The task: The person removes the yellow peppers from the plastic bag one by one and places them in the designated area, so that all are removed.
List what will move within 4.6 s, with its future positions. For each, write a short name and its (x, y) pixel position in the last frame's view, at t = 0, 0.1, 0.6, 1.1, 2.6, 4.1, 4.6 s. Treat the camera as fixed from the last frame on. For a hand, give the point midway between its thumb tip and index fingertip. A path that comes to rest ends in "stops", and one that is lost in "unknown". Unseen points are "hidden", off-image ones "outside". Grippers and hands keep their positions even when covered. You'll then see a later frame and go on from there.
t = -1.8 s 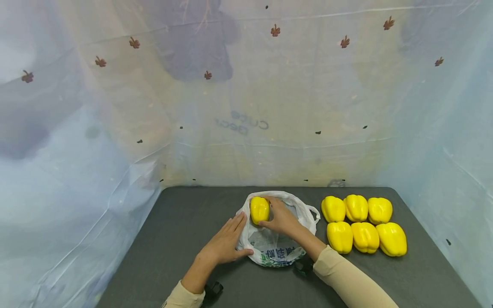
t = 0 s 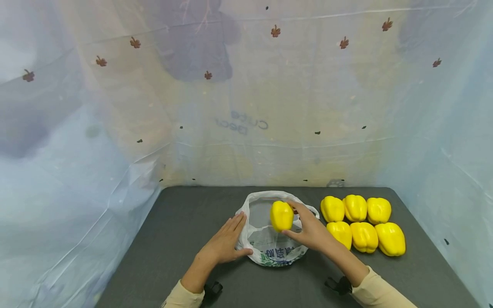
yellow bell pepper: (282, 216) (283, 217) (292, 222) (301, 228) (324, 246) (345, 268) (348, 269)
right hand: (282, 218) (284, 219) (293, 224) (303, 230) (326, 247) (346, 266) (350, 268)

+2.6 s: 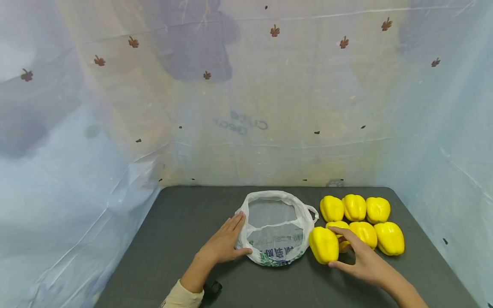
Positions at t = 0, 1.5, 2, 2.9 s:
yellow bell pepper: (324, 246) (344, 268) (347, 269) (349, 268)
right hand: (326, 247) (345, 266) (350, 268) (354, 266)

